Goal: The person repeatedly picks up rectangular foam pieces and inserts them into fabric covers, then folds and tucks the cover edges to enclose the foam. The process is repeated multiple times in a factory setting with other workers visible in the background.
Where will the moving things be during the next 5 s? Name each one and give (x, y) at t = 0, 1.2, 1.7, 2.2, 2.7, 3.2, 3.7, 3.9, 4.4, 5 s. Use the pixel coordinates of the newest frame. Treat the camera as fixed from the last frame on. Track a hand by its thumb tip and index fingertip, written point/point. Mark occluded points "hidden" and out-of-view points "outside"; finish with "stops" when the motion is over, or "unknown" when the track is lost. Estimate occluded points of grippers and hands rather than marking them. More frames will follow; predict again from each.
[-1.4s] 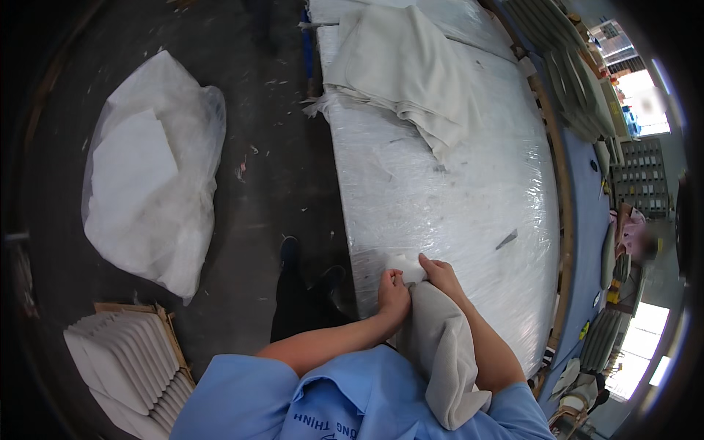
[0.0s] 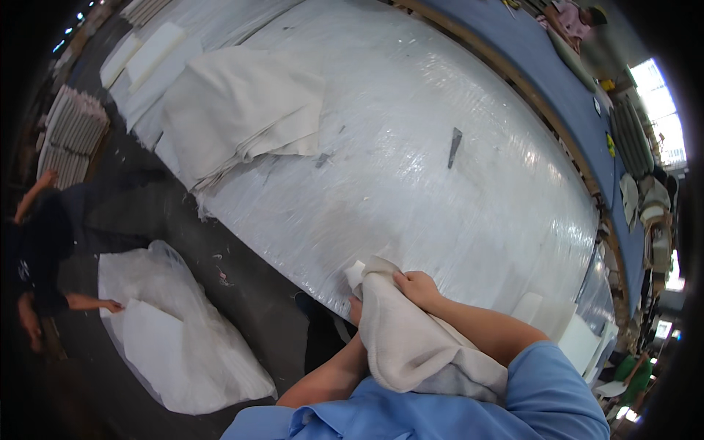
foam cushion in beige fabric cover: (418, 339) (374, 350) (381, 349) (375, 330) (385, 326) (398, 333) (387, 327) (383, 329) (383, 315) (378, 310)
left hand: (364, 292)/(382, 289) (334, 263)/(342, 270) (342, 264)/(349, 268) (358, 260)/(370, 260) (404, 290)/(415, 271) (439, 352)/(434, 349) (448, 359)/(442, 348) (448, 357)/(441, 347) (444, 342)/(438, 333) (441, 338)/(431, 326)
right hand: (395, 273)/(402, 288) (417, 301)/(418, 315) (451, 346)/(451, 348) (445, 340)/(437, 341) (394, 365)/(400, 360) (412, 368)/(407, 360) (422, 360)/(407, 348) (419, 357)/(406, 346) (419, 350)/(406, 340) (421, 355)/(408, 342)

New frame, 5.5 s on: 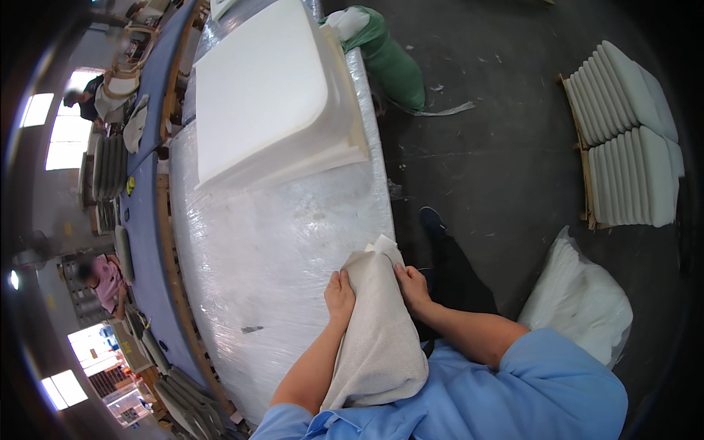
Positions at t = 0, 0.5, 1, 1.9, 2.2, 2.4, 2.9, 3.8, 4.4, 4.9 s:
foam cushion in beige fabric cover: (375, 335) (401, 327) (412, 321) (408, 334) (410, 333) (406, 339) (388, 343) (319, 299) (318, 289) (318, 283)
left hand: (343, 269)/(346, 278) (350, 264)/(353, 274) (346, 275)/(355, 282) (346, 319)/(352, 327) (335, 324)/(343, 333) (319, 350)/(327, 351) (372, 408)/(373, 400) (374, 320)/(366, 314) (384, 324)/(380, 304) (369, 293)/(370, 273)
right hand: (395, 264)/(396, 279) (409, 256)/(404, 266) (370, 225)/(375, 220) (357, 276)/(372, 262) (355, 278)/(369, 263) (356, 275)/(369, 259) (332, 281)/(338, 261) (305, 289)/(300, 273) (294, 278)/(290, 262) (300, 275)/(297, 260)

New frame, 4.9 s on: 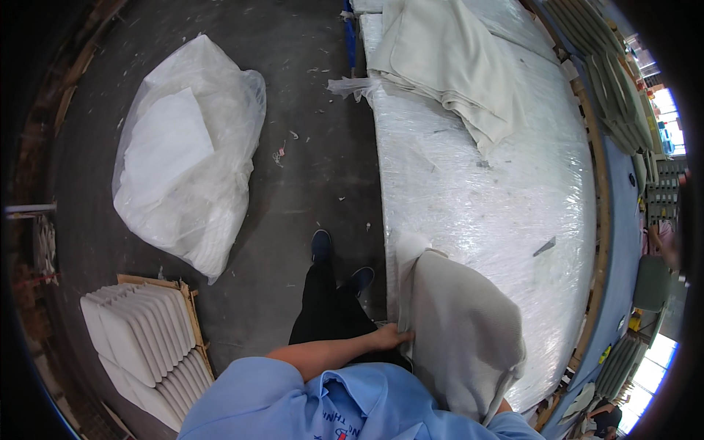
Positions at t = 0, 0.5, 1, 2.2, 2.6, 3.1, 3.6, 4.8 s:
foam cushion in beige fabric cover: (462, 332) (466, 325) (438, 330) (405, 346) (398, 343) (359, 333) (357, 335) (419, 269)
left hand: (417, 332)/(413, 333) (416, 278)/(414, 281) (387, 288)/(392, 292) (366, 245)/(366, 255) (359, 228)/(364, 243) (389, 260)/(386, 257) (387, 255)/(380, 250) (514, 255)/(511, 240)
right hand: (476, 338)/(475, 346) (462, 292)/(460, 300) (408, 256)/(414, 266) (390, 236)/(397, 248) (402, 262)/(402, 268) (413, 271)/(414, 281) (433, 311)/(431, 320) (365, 351)/(366, 343)

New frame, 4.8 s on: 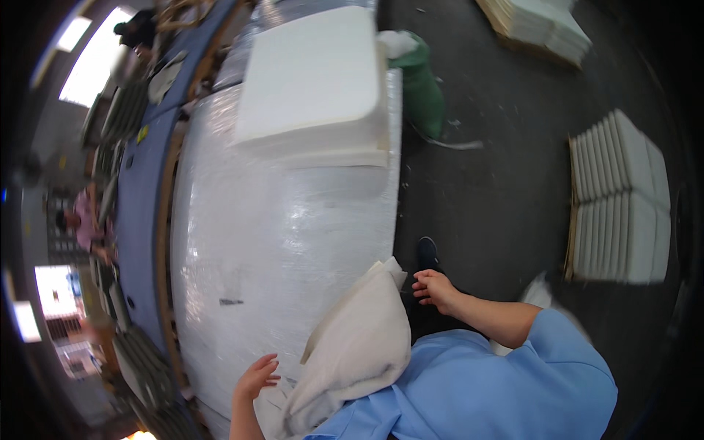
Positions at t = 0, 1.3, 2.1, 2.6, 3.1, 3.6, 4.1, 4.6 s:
foam cushion in beige fabric cover: (354, 346) (359, 336) (346, 340) (375, 352) (375, 341) (400, 343) (392, 343) (398, 344)
left hand: (277, 363)/(276, 356) (385, 240)/(380, 242) (370, 272)/(363, 279) (364, 270)/(358, 276) (353, 289)/(346, 297) (351, 286)/(347, 295) (326, 315)/(324, 314) (332, 302)/(330, 306)
right hand: (414, 278)/(411, 277) (402, 262)/(398, 275) (412, 261)/(402, 273) (406, 258)/(400, 272) (417, 256)/(402, 268) (404, 256)/(407, 271) (353, 289)/(352, 273) (347, 298)/(359, 290)

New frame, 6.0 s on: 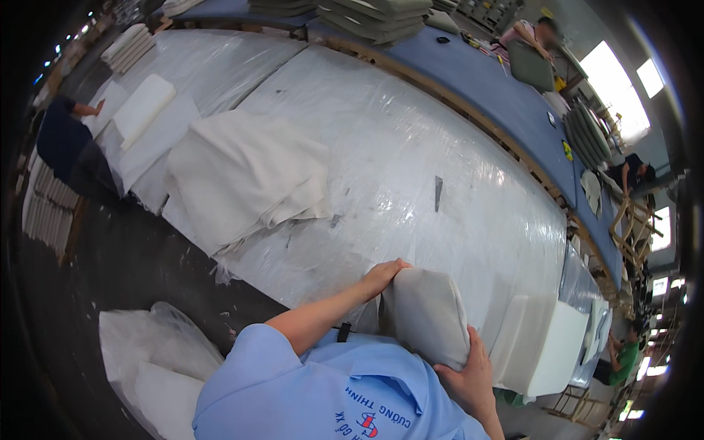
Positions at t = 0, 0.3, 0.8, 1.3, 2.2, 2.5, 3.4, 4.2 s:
foam cushion in beige fabric cover: (427, 317) (417, 311) (436, 339) (412, 343) (420, 329) (420, 333) (401, 344) (414, 335)
left hand: (403, 256)/(415, 266) (385, 270)/(386, 262) (394, 319)/(379, 281) (368, 313)/(353, 289) (341, 309)/(343, 307) (342, 313)/(347, 311) (329, 292)/(333, 294) (340, 276)/(340, 276)
right hand: (441, 365)/(472, 326) (421, 341)/(452, 297) (456, 387)/(484, 357) (436, 394)/(454, 357) (395, 295)/(389, 287) (365, 289)/(360, 284) (357, 284)/(367, 291) (370, 275)/(377, 282)

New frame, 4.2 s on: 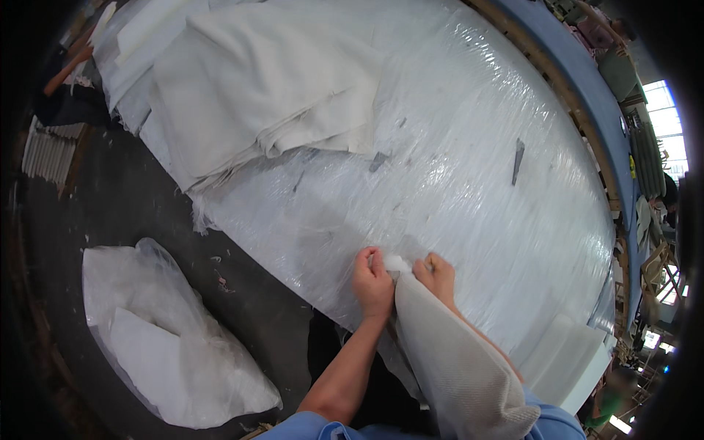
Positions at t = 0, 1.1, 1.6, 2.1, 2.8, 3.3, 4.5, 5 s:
foam cushion in beige fabric cover: (456, 361) (466, 381) (466, 392) (470, 409) outside (472, 436) (460, 398) outside
left hand: (379, 250)/(377, 249) (421, 394)/(435, 303) (428, 401)/(414, 318) (446, 405)/(450, 350) (476, 395)/(490, 394) (491, 388)/(495, 382) (466, 298)/(427, 261) (545, 429)/(525, 417)
right hand: (419, 256)/(426, 268) (549, 323)/(451, 220) (513, 381)/(462, 248) (536, 387)/(463, 248) (508, 433)/(526, 426) outside/(498, 436) (504, 418)/(497, 407) outside/(488, 434)

